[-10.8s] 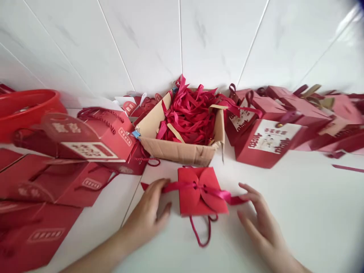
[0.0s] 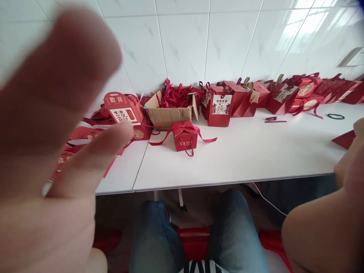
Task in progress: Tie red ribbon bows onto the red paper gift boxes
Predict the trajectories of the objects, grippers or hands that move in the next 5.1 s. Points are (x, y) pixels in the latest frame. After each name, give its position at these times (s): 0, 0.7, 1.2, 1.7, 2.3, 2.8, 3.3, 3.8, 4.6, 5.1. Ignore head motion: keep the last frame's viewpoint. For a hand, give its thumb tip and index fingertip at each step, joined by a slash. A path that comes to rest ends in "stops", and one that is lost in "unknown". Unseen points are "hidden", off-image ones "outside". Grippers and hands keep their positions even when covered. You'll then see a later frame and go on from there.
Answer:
red satin ribbon: (184, 128) (182, 133) (184, 135) (187, 137) (188, 139) (190, 139) (194, 134) (194, 135) stops

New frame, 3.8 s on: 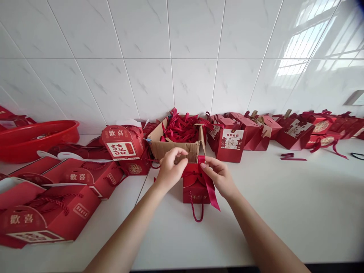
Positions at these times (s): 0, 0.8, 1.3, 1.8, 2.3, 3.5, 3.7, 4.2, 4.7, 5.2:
left hand: (187, 160)/(189, 158) (202, 163)/(202, 159) (199, 164)/(198, 162) (192, 166)/(181, 169) (195, 172)/(179, 180) (199, 165)/(196, 164) (195, 165)/(194, 166) (198, 170)/(195, 168) (196, 172)/(199, 163) (194, 169)/(197, 165)
right hand: (201, 164)/(197, 161) (200, 168)/(195, 168) (198, 169)/(196, 168) (201, 167)/(198, 171) (200, 170)/(198, 176) (198, 169)/(201, 177) (200, 167)/(205, 170) (199, 170)/(197, 168) (199, 173)/(197, 174) (197, 172)/(197, 180)

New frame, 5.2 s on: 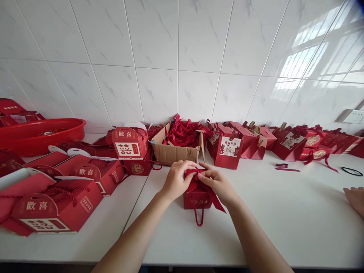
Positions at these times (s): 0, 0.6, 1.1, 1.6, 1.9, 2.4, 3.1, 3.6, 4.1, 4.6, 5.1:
small red gift box with cord handle: (197, 193) (196, 195) (193, 196) (193, 196) (193, 197) (193, 197) (194, 198) (194, 197) (194, 197) (194, 198) (197, 205)
left hand: (194, 172)/(197, 167) (196, 175)/(194, 177) (195, 178)/(191, 180) (196, 182)/(193, 181) (195, 178)/(190, 181) (194, 177)/(194, 179) (190, 177)/(190, 180) (190, 177)/(190, 179) (189, 176)/(189, 179) (189, 176)/(189, 179) (194, 180)/(191, 183)
right hand: (197, 173)/(196, 182) (196, 174)/(193, 179) (197, 173)/(193, 182) (196, 174)/(193, 178) (196, 175)/(193, 178) (204, 177)/(195, 168) (204, 174)/(200, 169) (208, 183)/(207, 178) (208, 168)/(216, 180) (224, 158)/(220, 171) (202, 172)/(201, 176)

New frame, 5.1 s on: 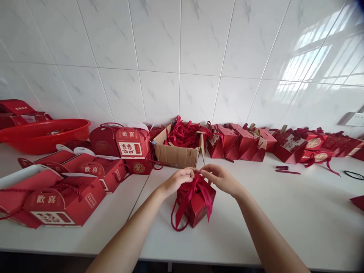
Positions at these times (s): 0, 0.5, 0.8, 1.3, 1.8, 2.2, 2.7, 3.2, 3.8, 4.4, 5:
left hand: (193, 180)/(190, 182) (197, 179)/(192, 184) (199, 184)/(190, 183) (195, 177)/(190, 183) (196, 178)/(189, 180) (196, 175)/(184, 178) (199, 179)/(197, 180) (200, 184)/(198, 183) (201, 185)/(199, 183) (186, 185)/(190, 181) (189, 184)/(193, 184)
right hand: (201, 172)/(200, 176) (203, 181)/(198, 177) (201, 181)/(199, 178) (208, 180)/(195, 182) (207, 183)/(192, 191) (208, 184)/(193, 194) (206, 184)/(193, 191) (210, 193)/(201, 186) (221, 211)/(219, 213) (206, 180)/(201, 175) (204, 183)/(202, 183)

